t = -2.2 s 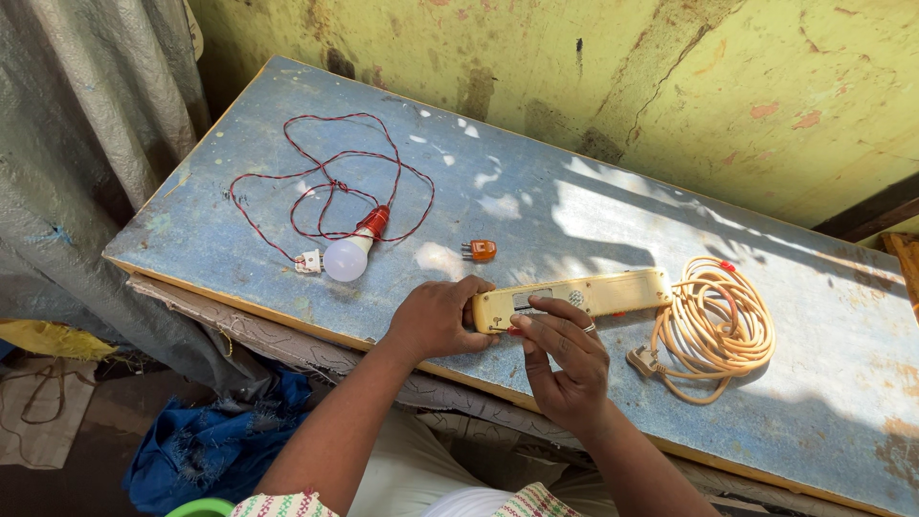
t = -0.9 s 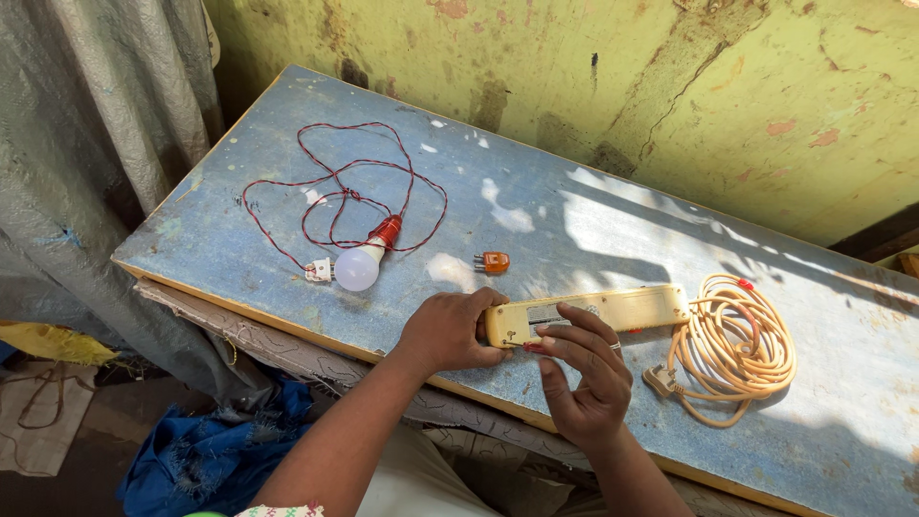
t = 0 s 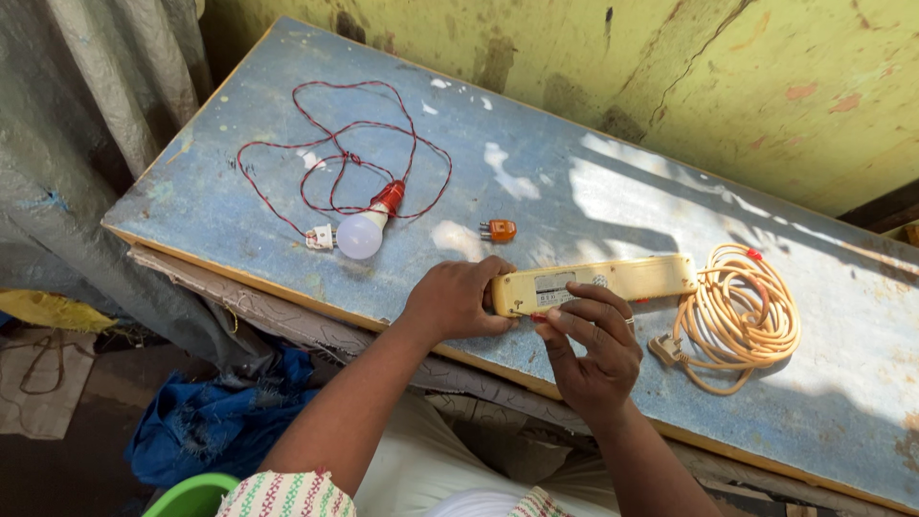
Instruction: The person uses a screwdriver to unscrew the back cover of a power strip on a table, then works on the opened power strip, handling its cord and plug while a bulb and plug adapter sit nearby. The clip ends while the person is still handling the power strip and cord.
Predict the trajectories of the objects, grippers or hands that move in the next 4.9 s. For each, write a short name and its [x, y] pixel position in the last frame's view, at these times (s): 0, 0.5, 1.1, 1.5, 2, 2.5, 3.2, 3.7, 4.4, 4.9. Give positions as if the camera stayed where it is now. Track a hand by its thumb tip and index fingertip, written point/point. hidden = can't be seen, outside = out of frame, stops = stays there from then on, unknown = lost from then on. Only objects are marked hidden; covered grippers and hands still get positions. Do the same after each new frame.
cream power strip: [593, 283] [594, 284] [597, 283] [596, 282] [596, 282] [595, 282] [596, 283] [597, 281] [607, 268] [610, 260]
red-handled screwdriver: [540, 316] [541, 317] [544, 319] [546, 318] [548, 313] [545, 314] [544, 315] [551, 312] [622, 311] [633, 315]
left hand: [510, 329]/[505, 275] [513, 329]/[507, 276] [513, 328]/[507, 274] [512, 330]/[507, 275] [514, 329]/[507, 275] [514, 328]/[508, 275] [515, 329]/[508, 274] [516, 330]/[511, 274] [537, 258]/[563, 261] [542, 263]/[561, 275]
right hand: [539, 326]/[549, 315] [546, 325]/[550, 311] [544, 335]/[552, 316] [546, 338]/[561, 313] [550, 321]/[559, 304] [549, 324]/[559, 302] [544, 324]/[550, 308] [555, 320]/[565, 302] [651, 321]/[662, 302] [665, 325]/[675, 309]

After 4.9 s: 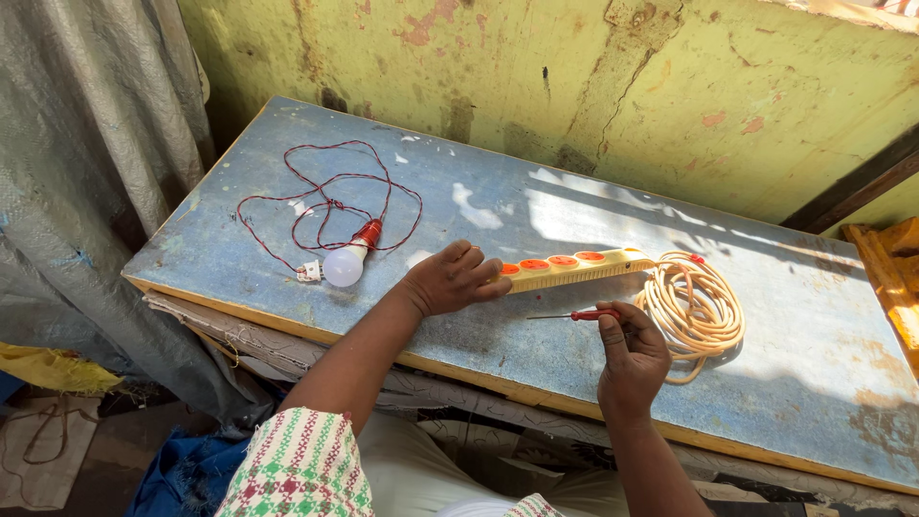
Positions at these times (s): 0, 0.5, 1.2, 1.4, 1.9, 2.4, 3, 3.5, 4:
cream power strip: [553, 269] [555, 268] [554, 265] [554, 264] [557, 256] [549, 287] [546, 291] [543, 297] [541, 298]
red-handled screwdriver: [579, 314] [592, 282] [520, 280] [521, 279] [602, 272] [656, 310] [632, 300] [605, 299] [594, 299]
left hand: [497, 278]/[512, 286] [494, 279]/[520, 281] [490, 279]/[522, 284] [488, 276]/[522, 280] [491, 281]/[506, 244] [493, 339]/[485, 291] [469, 341]/[481, 289] [458, 339]/[478, 289] [453, 339]/[472, 288]
right hand: [605, 320]/[612, 305] [608, 298]/[618, 288] [526, 289]/[531, 277] [529, 290]/[536, 281] [623, 295]/[636, 287] [696, 328]/[706, 319] [653, 302]/[665, 287] [616, 312]/[630, 301] [598, 314]/[614, 303]

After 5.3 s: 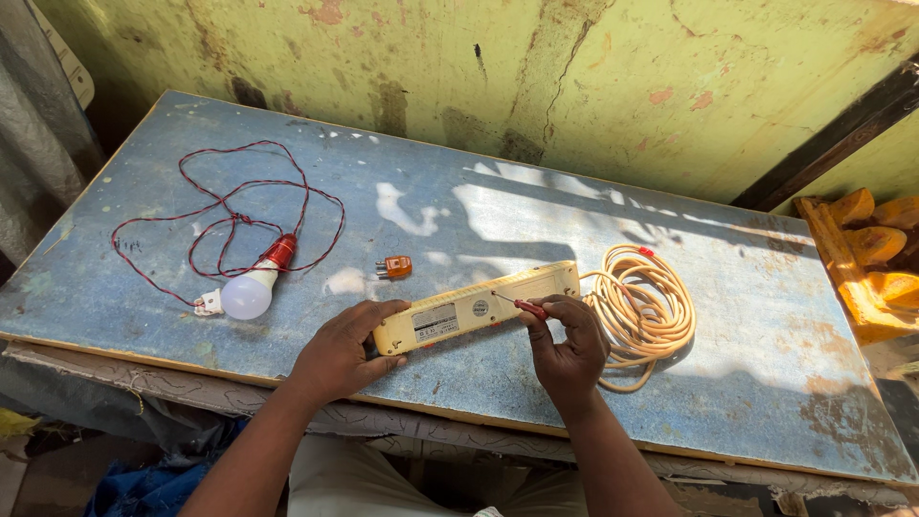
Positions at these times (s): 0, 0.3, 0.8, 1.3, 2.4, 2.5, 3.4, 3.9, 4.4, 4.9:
right hand: [525, 316]/[542, 306] [524, 312]/[534, 300] [523, 307]/[531, 283] [521, 303]/[526, 288] [519, 303]/[520, 288] [515, 306]/[520, 290] [521, 306]/[521, 294] [509, 315]/[520, 305] [517, 309]/[523, 297] [520, 306]/[525, 295]

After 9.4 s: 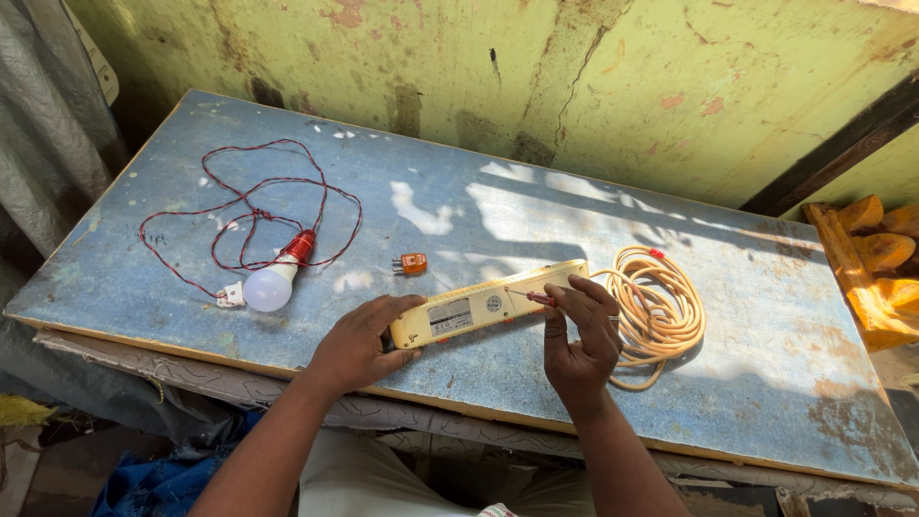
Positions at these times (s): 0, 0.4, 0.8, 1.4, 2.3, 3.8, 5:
red-handled screwdriver: [536, 297] [535, 296] [535, 295] [536, 296] [562, 294] [557, 325] [529, 320]
left hand: [416, 359]/[420, 298] [418, 357]/[420, 298] [418, 356]/[422, 297] [418, 357]/[421, 298] [421, 339]/[430, 292] [412, 348]/[403, 296] [405, 346]/[402, 291]
right hand: [543, 306]/[547, 293] [543, 305]/[546, 296] [541, 305]/[542, 293] [540, 310]/[544, 297] [580, 304]/[591, 291] [573, 335]/[588, 322] [533, 330]/[546, 321]

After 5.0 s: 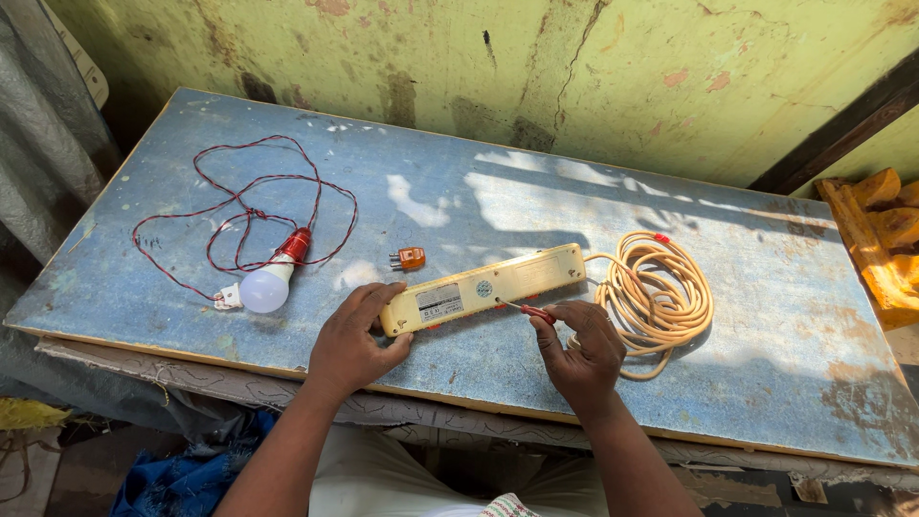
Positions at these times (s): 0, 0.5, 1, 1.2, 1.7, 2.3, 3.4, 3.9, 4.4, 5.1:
right hand: [534, 319]/[548, 310] [529, 310]/[533, 298] [532, 311]/[534, 289] [530, 307]/[536, 286] [527, 314]/[531, 296] stops

